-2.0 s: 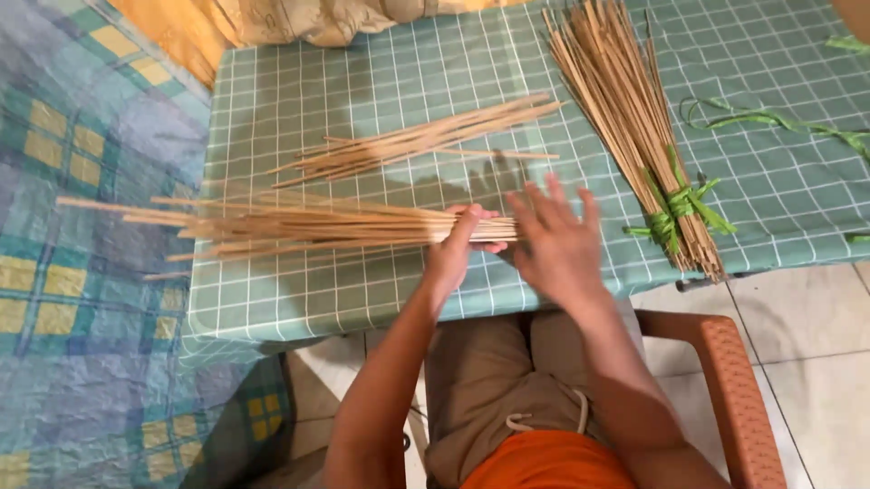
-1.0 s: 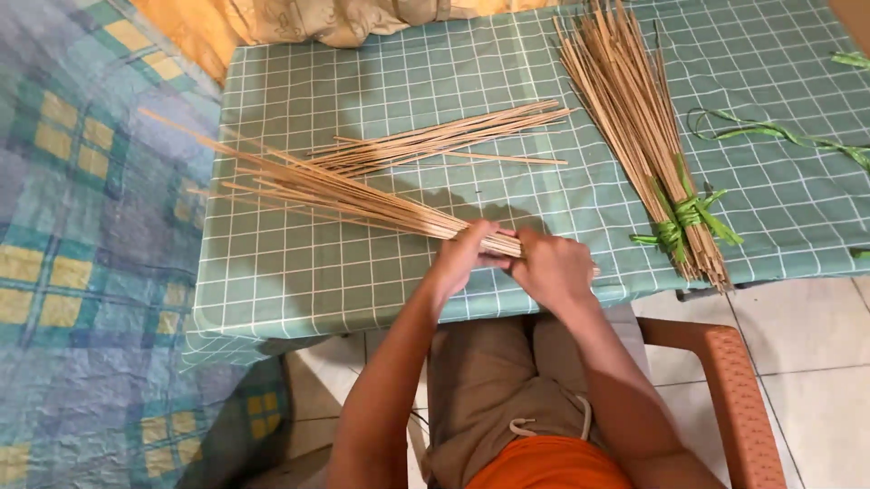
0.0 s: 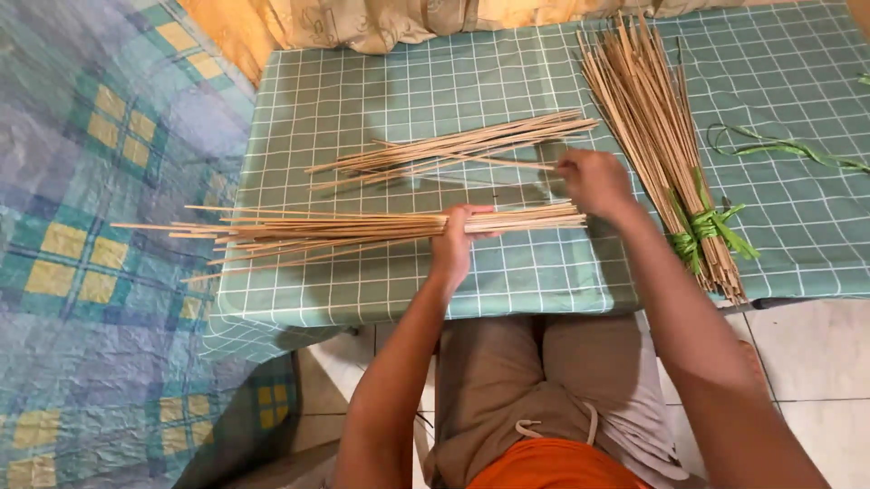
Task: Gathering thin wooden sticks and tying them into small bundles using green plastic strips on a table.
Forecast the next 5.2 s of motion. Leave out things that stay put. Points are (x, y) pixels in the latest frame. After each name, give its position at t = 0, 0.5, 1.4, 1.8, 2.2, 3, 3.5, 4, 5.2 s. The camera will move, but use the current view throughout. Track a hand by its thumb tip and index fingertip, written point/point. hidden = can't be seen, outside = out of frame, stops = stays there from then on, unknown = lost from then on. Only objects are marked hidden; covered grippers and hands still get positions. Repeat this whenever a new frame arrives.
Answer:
single thin wooden stick: (500, 162) (574, 150) hidden hidden hidden hidden hidden hidden hidden
left hand: (471, 208)/(488, 208) (460, 207)/(484, 204) (457, 199)/(462, 205) (457, 199)/(465, 208) (462, 201)/(477, 211) (435, 196)/(454, 204) (451, 202)/(471, 210) (475, 206)/(486, 192) (469, 202)/(479, 210)
right hand: (561, 175)/(557, 174) (683, 130)/(661, 124) (615, 216)/(675, 172) (616, 219)/(670, 176) (597, 224)/(658, 180) (582, 222)/(581, 188) (569, 224)/(569, 210) (611, 212)/(601, 212) (602, 186)/(594, 170)

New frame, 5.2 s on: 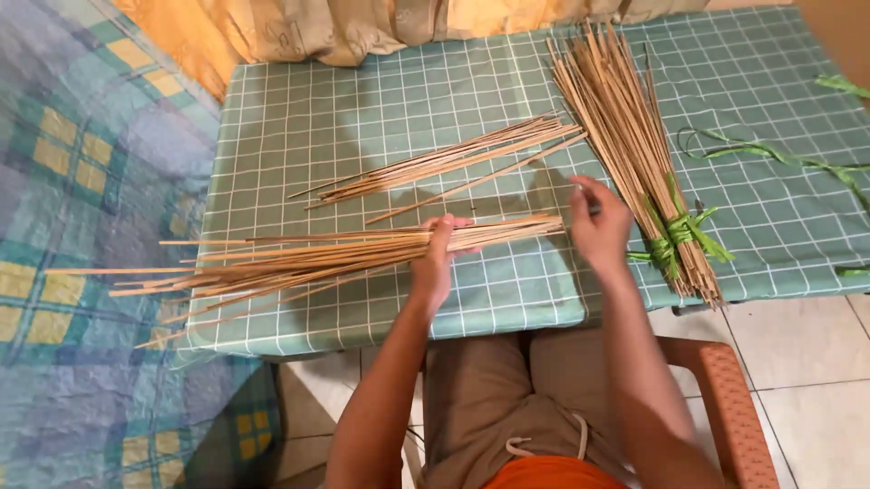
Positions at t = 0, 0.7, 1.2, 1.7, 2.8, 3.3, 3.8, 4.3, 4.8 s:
large untied bundle of wooden sticks: (360, 250) (355, 250) (351, 251) (357, 249) (367, 241) (366, 243) (379, 244) (388, 250) (379, 247)
few thin wooden sticks: hidden (459, 169) (466, 161) (440, 189) hidden hidden hidden hidden hidden
left hand: (447, 218)/(458, 225) (437, 210)/(450, 219) (436, 213)/(450, 221) (450, 216)/(451, 196) (427, 211)/(442, 206) (434, 211)/(445, 208) (447, 216)/(459, 218) (455, 218)/(479, 221) (455, 223)/(473, 217)
right hand: (579, 196)/(570, 181) (539, 156)/(536, 152) (560, 166)/(542, 157) (564, 210)/(551, 184) (546, 236)/(583, 175) (538, 239)/(576, 184) (538, 233)/(552, 193) (545, 221)/(548, 217) (555, 179)/(550, 157)

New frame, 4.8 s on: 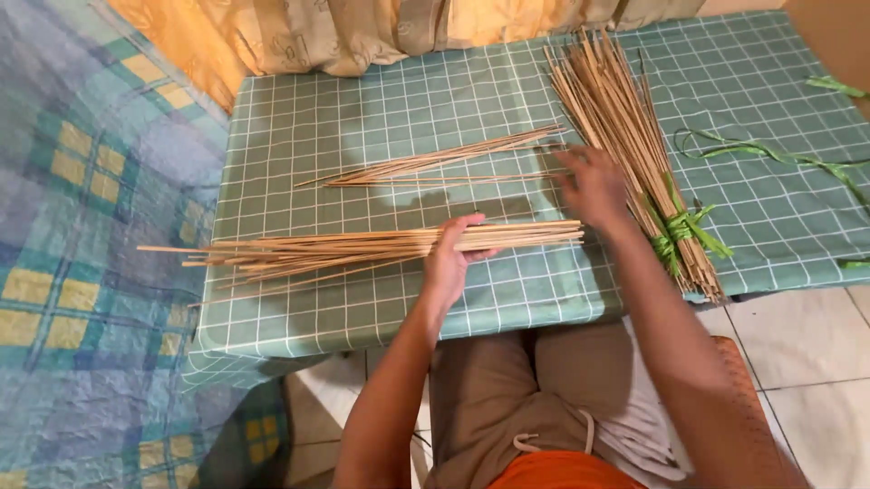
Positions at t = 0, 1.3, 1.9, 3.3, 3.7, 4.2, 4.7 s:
left hand: (461, 222)/(478, 216) (448, 213)/(468, 219) (444, 213)/(464, 219) (454, 214)/(472, 226) stops
right hand: (558, 177)/(553, 155) (583, 202)/(592, 178) (552, 250)/(563, 197) (523, 154)/(516, 127) (526, 158)/(525, 156) (538, 177)/(529, 159) (540, 174)/(534, 165)

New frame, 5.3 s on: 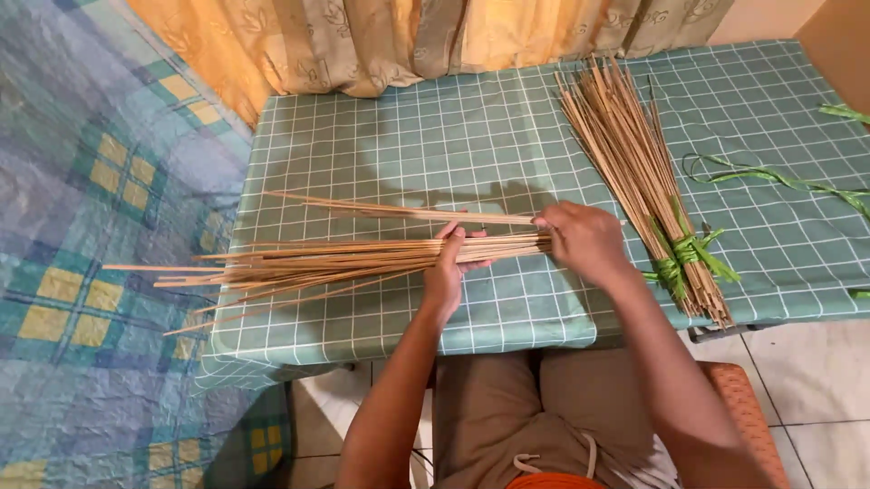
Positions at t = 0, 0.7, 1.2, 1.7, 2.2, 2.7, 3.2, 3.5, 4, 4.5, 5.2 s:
large untied bundle of wooden sticks: (374, 258) (381, 258) (385, 260) (386, 265) (382, 263) (382, 264) (383, 262) (383, 261) (390, 259) (391, 260) (398, 284)
left hand: (460, 228)/(461, 220) (461, 230)/(473, 231) (448, 226)/(458, 225) (456, 230)/(466, 233) (447, 228)/(457, 232) (449, 228)/(461, 233) (450, 229)/(462, 234) (446, 229)/(457, 232) (449, 231)/(461, 234) (458, 233)/(469, 238) (479, 244)/(488, 243)
right hand: (542, 224)/(549, 232) (520, 243)/(518, 241) (576, 245)/(613, 203) (550, 253)/(597, 206) (554, 260)/(595, 208) (542, 263)/(575, 215) (538, 263)/(573, 211) (534, 268)/(568, 211) (526, 271)/(573, 214) (534, 266)/(586, 210) (557, 233)/(543, 210)

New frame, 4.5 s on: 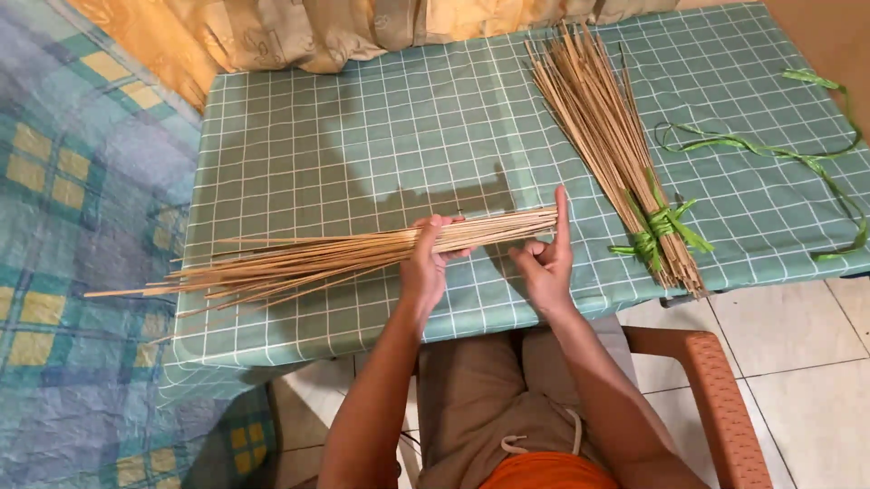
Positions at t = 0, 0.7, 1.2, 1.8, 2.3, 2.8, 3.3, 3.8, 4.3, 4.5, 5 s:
large untied bundle of wooden sticks: (364, 251) (373, 277) (397, 294) (397, 245) (401, 253) (438, 236) (443, 226) (402, 250) (388, 255) (383, 252) (373, 260)
green plastic strip: (767, 151) (767, 151) (767, 151) (767, 151) (767, 151) (767, 151) (767, 151) (767, 151) (779, 175) (751, 144) (555, 167)
left hand: (434, 218)/(446, 223) (457, 229)/(466, 228) (499, 243)/(508, 235) (500, 205)/(496, 258) (489, 223)/(477, 263) (545, 197)/(554, 230) (481, 209)/(491, 208) (437, 230)/(441, 233) (432, 231)/(444, 233) (426, 227)/(442, 227) (414, 229)/(431, 228)
right hand: (515, 249)/(566, 189) (537, 215)/(522, 190) (623, 200)/(586, 232) (647, 196)/(621, 236) (624, 206)/(605, 243) (650, 181)/(639, 209) (705, 165)/(681, 155) (750, 132)/(757, 109) (742, 127)/(743, 132) (689, 84)/(700, 77) (574, 218)/(590, 204)

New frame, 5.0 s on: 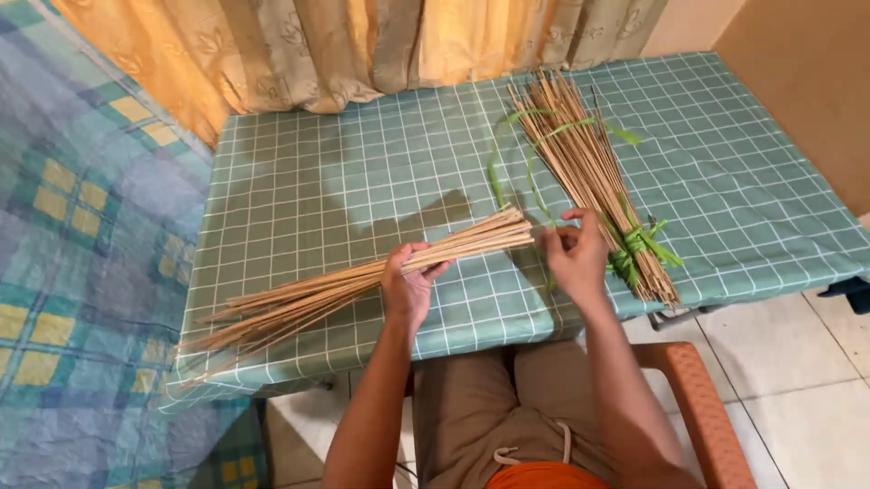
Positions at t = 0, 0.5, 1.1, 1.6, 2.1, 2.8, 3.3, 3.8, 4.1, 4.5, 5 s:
large untied bundle of wooden sticks: (367, 276) (368, 279) (372, 286) (372, 285) (385, 280) (395, 267) (374, 246) (361, 251) (370, 260) (352, 255) (371, 259)
green plastic strip: (533, 190) (493, 202) (453, 209) (467, 181) (485, 214) (496, 287) (512, 248) (493, 227) (519, 260) (504, 252) (500, 265)
left hand: (405, 247)/(421, 245) (404, 250)/(422, 249) (419, 259)/(439, 262) (429, 260)/(448, 264) (441, 258)/(459, 260) (446, 237)/(467, 236) (456, 221)/(474, 223) (436, 210)/(453, 213) (464, 252)/(472, 258) (455, 248)/(466, 254) (450, 254)/(459, 263)
right hand: (549, 232)/(562, 219) (524, 293)/(524, 298) (473, 204)/(488, 219) (425, 200)/(456, 208) (488, 197)/(484, 177) (488, 275)/(483, 258) (565, 272)/(546, 268) (507, 291)/(490, 291) (551, 208)/(539, 213) (531, 225)/(521, 226) (526, 218)/(514, 220)

